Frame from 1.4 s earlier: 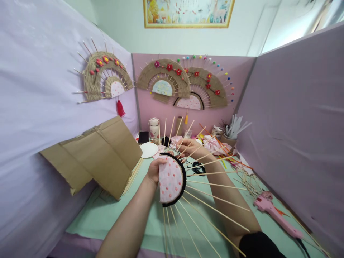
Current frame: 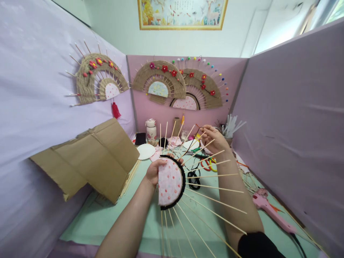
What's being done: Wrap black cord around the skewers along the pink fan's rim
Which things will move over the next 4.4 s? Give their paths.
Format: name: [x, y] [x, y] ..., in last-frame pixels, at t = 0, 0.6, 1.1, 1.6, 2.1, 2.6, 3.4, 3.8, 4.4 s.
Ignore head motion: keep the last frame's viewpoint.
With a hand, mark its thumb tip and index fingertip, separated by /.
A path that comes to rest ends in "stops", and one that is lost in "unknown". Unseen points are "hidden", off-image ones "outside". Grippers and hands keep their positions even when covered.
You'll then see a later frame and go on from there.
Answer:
pink semicircular fan with wooden skewers: [171, 182] [172, 183] [174, 183] [175, 183] [175, 183] [176, 183] [177, 183] [178, 183] [179, 183]
loose bundle of black cord: [194, 178] [192, 181] [192, 182] [193, 180] [194, 179] [192, 174] [192, 176] [185, 165] [175, 150]
left hand: [167, 163]/[172, 157] [167, 164]/[173, 161] [169, 163]/[175, 162] [173, 165]/[178, 161] [173, 164]/[178, 163] [173, 165]/[178, 163] [173, 165]/[178, 164] [173, 161]/[178, 163] [176, 162]/[180, 158]
right hand: [203, 130]/[206, 127] [171, 143]/[176, 142] [171, 143]/[176, 142] unknown

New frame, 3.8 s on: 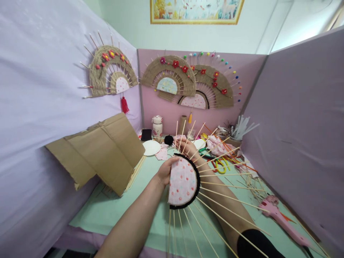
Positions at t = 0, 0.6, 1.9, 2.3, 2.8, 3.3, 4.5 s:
pink semicircular fan with wooden skewers: [184, 181] [186, 182] [184, 180] [184, 180] [185, 182] [188, 181] [171, 165]
loose bundle of black cord: [191, 164] [182, 148] [184, 147] [183, 146] hidden hidden [184, 162]
left hand: [180, 159]/[185, 161] [183, 160]/[188, 157] [180, 159]/[189, 157] [180, 159]/[189, 158] [182, 160]/[186, 159] [179, 152]/[185, 150] [163, 147]/[171, 147]
right hand: [177, 142]/[182, 139] [187, 135]/[190, 133] [189, 125]/[191, 121] [188, 122]/[191, 118] [171, 143]/[173, 140] [167, 147]/[170, 144] [180, 149]/[180, 148]

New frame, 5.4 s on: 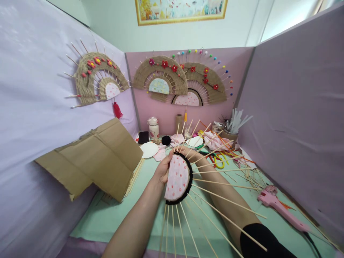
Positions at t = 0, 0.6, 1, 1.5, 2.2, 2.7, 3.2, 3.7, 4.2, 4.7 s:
pink semicircular fan with wooden skewers: [178, 178] [183, 181] [176, 175] [178, 174] [171, 167] [176, 177] [178, 181] [185, 187] [185, 187] [181, 178]
loose bundle of black cord: hidden hidden hidden hidden [184, 161] [182, 159] [181, 158] [179, 156] [180, 156] [190, 156]
left hand: [173, 152]/[178, 154] [177, 154]/[181, 156] [171, 151]/[174, 154] [171, 150]/[171, 152] [164, 150]/[169, 151] [173, 153]/[180, 155] [178, 156]/[181, 158] [185, 161]/[188, 163] [186, 162]/[189, 164] [178, 154]/[177, 156]

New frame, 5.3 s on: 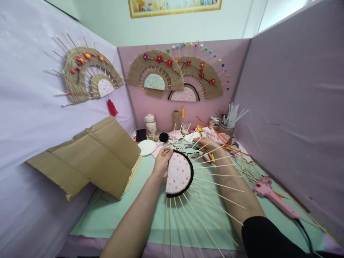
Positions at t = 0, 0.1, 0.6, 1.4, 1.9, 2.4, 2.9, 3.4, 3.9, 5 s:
loose bundle of black cord: [188, 152] [188, 152] [189, 153] [190, 152] [187, 150] [192, 152] [192, 153] [199, 153] [198, 157] [199, 160]
left hand: [173, 150]/[170, 150] [173, 150]/[170, 150] [173, 149]/[173, 149] [171, 149]/[174, 151] [174, 151]/[177, 152] [171, 149]/[173, 150] [175, 152]/[178, 153] [175, 152]/[178, 153] [166, 147]/[168, 145] [171, 149]/[171, 146]
right hand: [192, 140]/[196, 142] [192, 140]/[196, 142] [196, 151]/[198, 151] [199, 140]/[203, 141] [199, 128]/[196, 125] [200, 127]/[200, 124] [199, 128]/[200, 124] [202, 125]/[203, 120] [197, 138]/[197, 139] [180, 152]/[180, 152]

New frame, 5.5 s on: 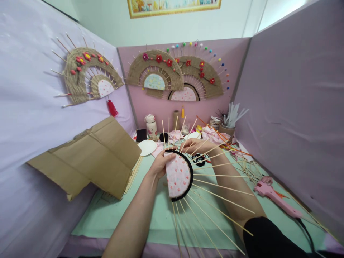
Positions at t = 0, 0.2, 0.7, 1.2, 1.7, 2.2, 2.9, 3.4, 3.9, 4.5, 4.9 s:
pink semicircular fan with wooden skewers: [178, 175] [178, 175] [177, 175] [178, 175] [179, 176] [178, 175] [177, 174] [174, 165] [174, 167] stops
loose bundle of black cord: [199, 159] [200, 159] [198, 158] [202, 161] [203, 154] [199, 153] [198, 153] [197, 157] [196, 165] [199, 164] [202, 160]
left hand: [176, 155]/[175, 148] [175, 155]/[175, 148] [174, 154]/[176, 149] [176, 155]/[176, 153] [176, 155]/[177, 156] [176, 154]/[176, 155] [175, 154]/[176, 155] [165, 147]/[165, 148] [165, 148]/[166, 142] [166, 151]/[168, 149] [166, 151]/[168, 150]
right hand: [181, 152]/[181, 154] [184, 155]/[181, 156] [194, 142]/[194, 145] [200, 123]/[197, 124] [203, 119]/[201, 120] [205, 119]/[207, 123] [206, 120]/[207, 121] [197, 127]/[199, 128] [187, 149]/[187, 149] [194, 143]/[195, 144] [199, 137]/[199, 139]

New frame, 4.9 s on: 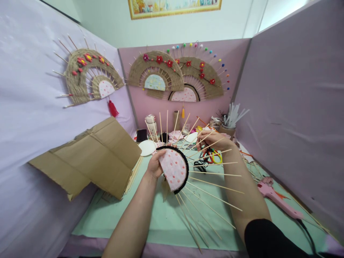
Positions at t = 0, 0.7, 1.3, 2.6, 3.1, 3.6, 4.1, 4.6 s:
pink semicircular fan with wooden skewers: [175, 168] [175, 169] [176, 169] [168, 158] [164, 158] [160, 161] [156, 161] [155, 161]
loose bundle of black cord: [202, 161] [203, 155] [204, 151] [199, 159] [200, 166] [203, 155] [197, 168] [196, 168]
left hand: [166, 151]/[168, 150] [167, 151]/[170, 150] [168, 152]/[171, 150] [156, 146]/[159, 140] [152, 146]/[155, 140] [150, 147]/[154, 144] [146, 147]/[149, 144] [144, 146]/[148, 143]

